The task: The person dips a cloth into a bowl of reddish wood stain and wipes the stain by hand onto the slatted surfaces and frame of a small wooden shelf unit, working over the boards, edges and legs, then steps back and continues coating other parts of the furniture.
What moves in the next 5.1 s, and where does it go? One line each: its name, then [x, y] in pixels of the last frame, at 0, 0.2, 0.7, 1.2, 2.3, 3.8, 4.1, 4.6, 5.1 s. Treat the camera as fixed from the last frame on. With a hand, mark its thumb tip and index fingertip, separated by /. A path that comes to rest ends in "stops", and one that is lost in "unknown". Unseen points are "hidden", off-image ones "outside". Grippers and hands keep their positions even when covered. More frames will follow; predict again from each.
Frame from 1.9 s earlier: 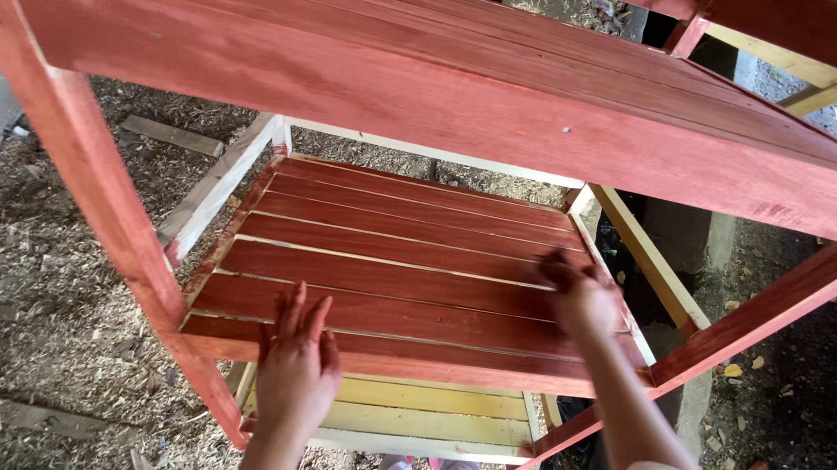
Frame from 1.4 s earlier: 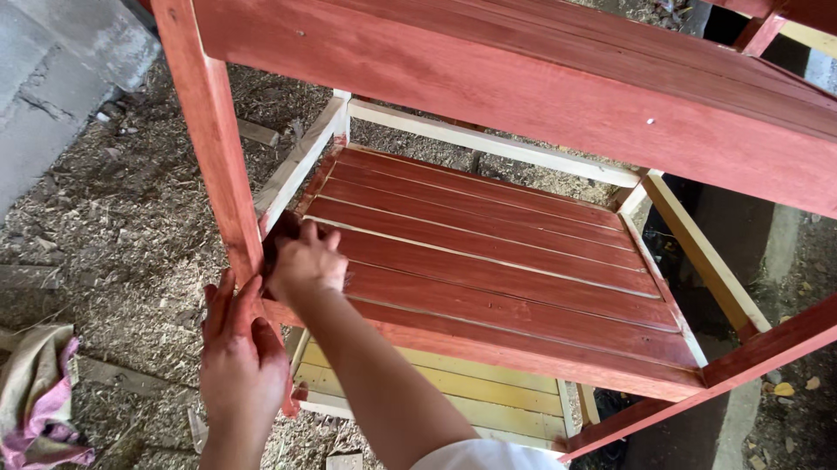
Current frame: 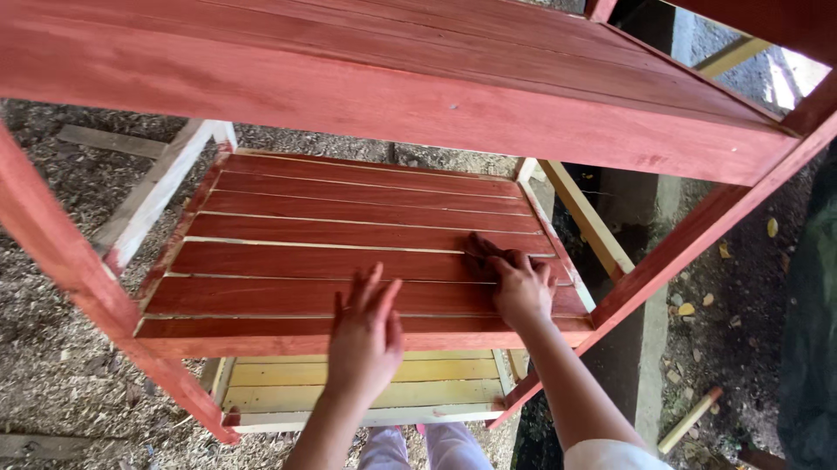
red-stained cloth: [492, 256] [542, 256] [535, 235] [520, 235] [605, 321] [546, 289] [538, 250] [545, 269] [548, 289]
left hand: [390, 315]/[394, 280] [440, 309]/[447, 277] [488, 296]/[476, 265] [484, 303]/[475, 275] [534, 299]/[526, 272] [502, 316]/[498, 282] [504, 314]/[501, 283] [520, 308]/[528, 266] [518, 304]/[520, 264]
right hand: [510, 289]/[494, 259] [552, 278]/[544, 253] [547, 248]/[536, 230] [531, 227]/[527, 213] [601, 316]/[596, 299] [555, 316]/[536, 300] [541, 273]/[521, 259] [547, 294]/[534, 276] [548, 315]/[537, 301]

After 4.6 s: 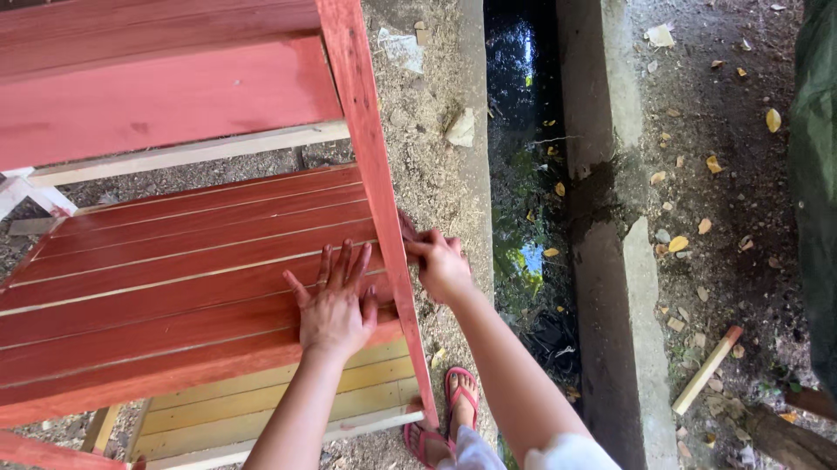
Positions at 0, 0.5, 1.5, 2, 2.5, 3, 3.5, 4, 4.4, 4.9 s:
red-stained cloth: [413, 240] [413, 262] [385, 199] [388, 213] [390, 181] [388, 216] [388, 205] [384, 185] [392, 291] [394, 195]
left hand: [369, 292]/[364, 244] [367, 289]/[358, 243] [335, 266]/[333, 228] [346, 245]/[332, 218] [350, 254]/[338, 223] [334, 257]/[321, 229] [344, 244]/[333, 219] [333, 254]/[334, 210] [329, 248]/[326, 222] [334, 238]/[334, 208]
right hand: [421, 266]/[402, 251] [419, 291]/[403, 278] [397, 223]/[368, 206] [406, 238]/[369, 218] [390, 195]/[372, 183] [378, 217]/[381, 219] [383, 224]/[378, 216] [376, 193]/[367, 182] [395, 311]/[384, 297] [371, 194]/[367, 187]

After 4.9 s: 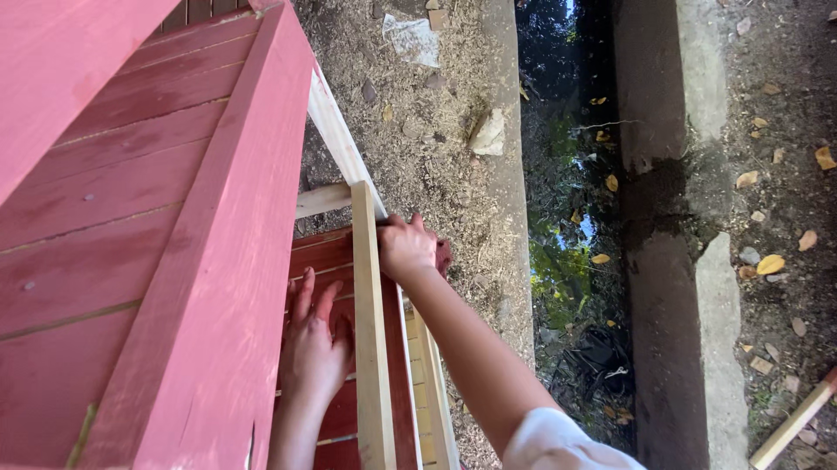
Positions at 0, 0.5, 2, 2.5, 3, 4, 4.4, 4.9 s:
red-stained cloth: [412, 245] [421, 231] [478, 436] [489, 466] outside outside outside outside
left hand: [338, 323]/[336, 284] [350, 331]/[337, 292] [338, 379]/[331, 338] [319, 428]/[312, 380] outside/[341, 435] outside outside outside
right hand: [383, 248]/[378, 237] [415, 241]/[407, 232] [433, 413]/[418, 390] [429, 449]/[447, 412] outside outside outside unknown

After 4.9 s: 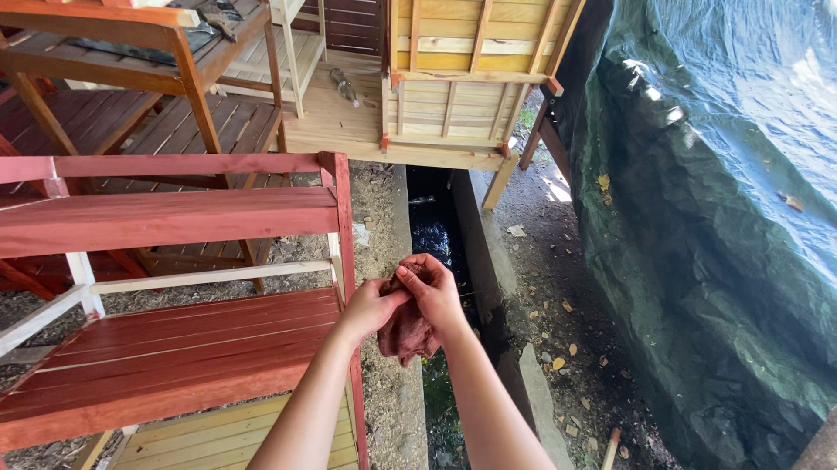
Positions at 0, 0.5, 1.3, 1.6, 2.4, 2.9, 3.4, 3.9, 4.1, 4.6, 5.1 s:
red-stained cloth: [407, 324] [394, 316] [399, 317] [400, 325] [411, 301] [397, 277] [362, 295] [336, 316] [332, 304] [343, 320] [342, 324]
left hand: [412, 289]/[408, 291] [402, 277]/[396, 284] [384, 280]/[383, 288] [379, 294]/[352, 293] [382, 272]/[394, 283] [348, 279]/[334, 272] [300, 328]/[293, 322] [286, 359]/[280, 353] [290, 358]/[285, 352] [290, 363]/[284, 359] [301, 336]/[303, 334]
right hand: [400, 268]/[402, 262] [411, 292]/[391, 303] [427, 289]/[397, 297] [427, 288]/[400, 294] [431, 281]/[412, 277] [418, 260]/[392, 258] [357, 302]/[351, 285] [347, 324]/[325, 324] [338, 312]/[315, 310] [345, 330]/[327, 328] [347, 344]/[331, 332]

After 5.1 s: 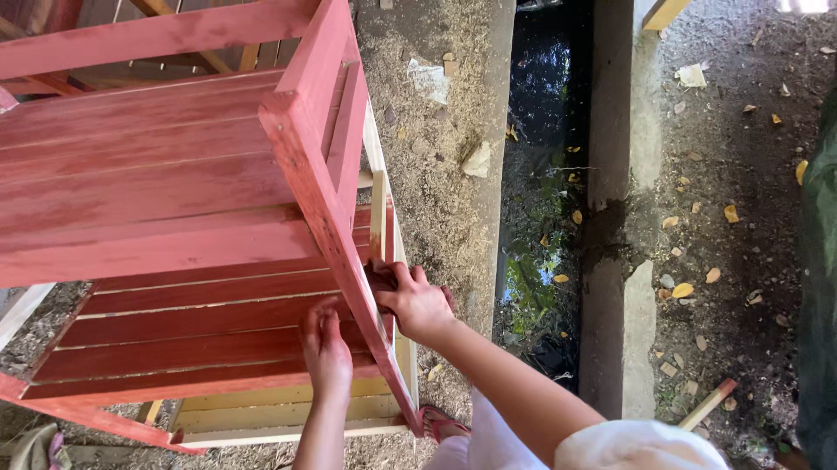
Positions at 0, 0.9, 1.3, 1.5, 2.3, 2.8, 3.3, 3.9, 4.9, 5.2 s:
red-stained cloth: [387, 285] [379, 277] [381, 189] [378, 190] [380, 194] [385, 186] [385, 198] [381, 273] [400, 338] [395, 299]
left hand: [329, 309]/[334, 300] [332, 287]/[332, 276] [326, 272]/[326, 263] [327, 272]/[328, 263] [332, 287]/[335, 279] [335, 291]/[339, 284] [333, 284]/[338, 279] [337, 282]/[343, 275] [334, 329]/[339, 315] [338, 321]/[342, 310]
right hand: [393, 315]/[372, 297] [399, 295]/[360, 275] [392, 206]/[364, 182] [383, 200]/[364, 179] [378, 213]/[372, 195] [387, 200]/[373, 178] [390, 210]/[375, 190] [392, 297]/[368, 268] [391, 328]/[394, 317] [384, 300]/[392, 287]

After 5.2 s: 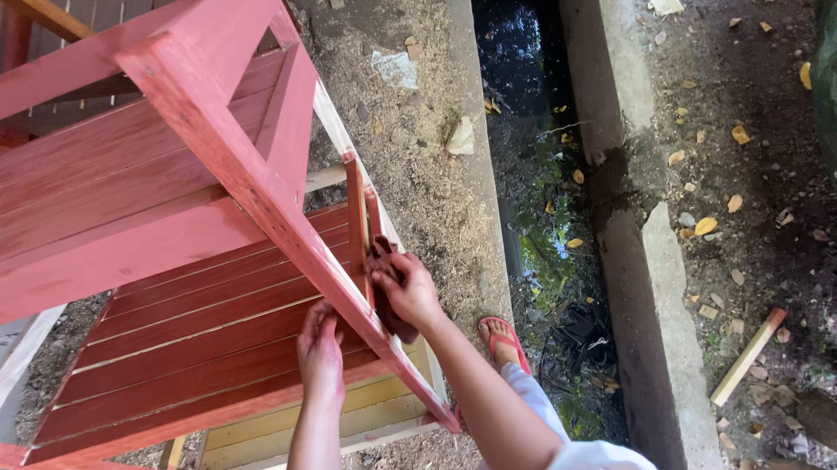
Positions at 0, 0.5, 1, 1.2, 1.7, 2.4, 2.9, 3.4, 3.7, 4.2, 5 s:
red-stained cloth: [387, 281] [386, 284] [382, 262] [393, 309] [376, 213] [372, 200] [372, 200] [380, 225] [373, 201] [389, 272] [408, 376]
left hand: [332, 315]/[335, 304] [317, 300]/[323, 290] [313, 282]/[321, 271] [321, 268]/[325, 256] [341, 256]/[341, 244] [329, 248]/[330, 240] [330, 241]/[332, 233] [326, 255]/[328, 246] [320, 262]/[321, 254] [311, 280]/[311, 267] [358, 345]/[366, 303]
right hand: [375, 283]/[382, 269] [371, 283]/[376, 268] [363, 255]/[369, 246] [373, 296]/[375, 283] [353, 189]/[361, 182] [357, 179]/[364, 178] [354, 179]/[365, 177] [357, 201]/[362, 199] [354, 176]/[365, 168] [368, 248]/[371, 239] [414, 329]/[399, 304]

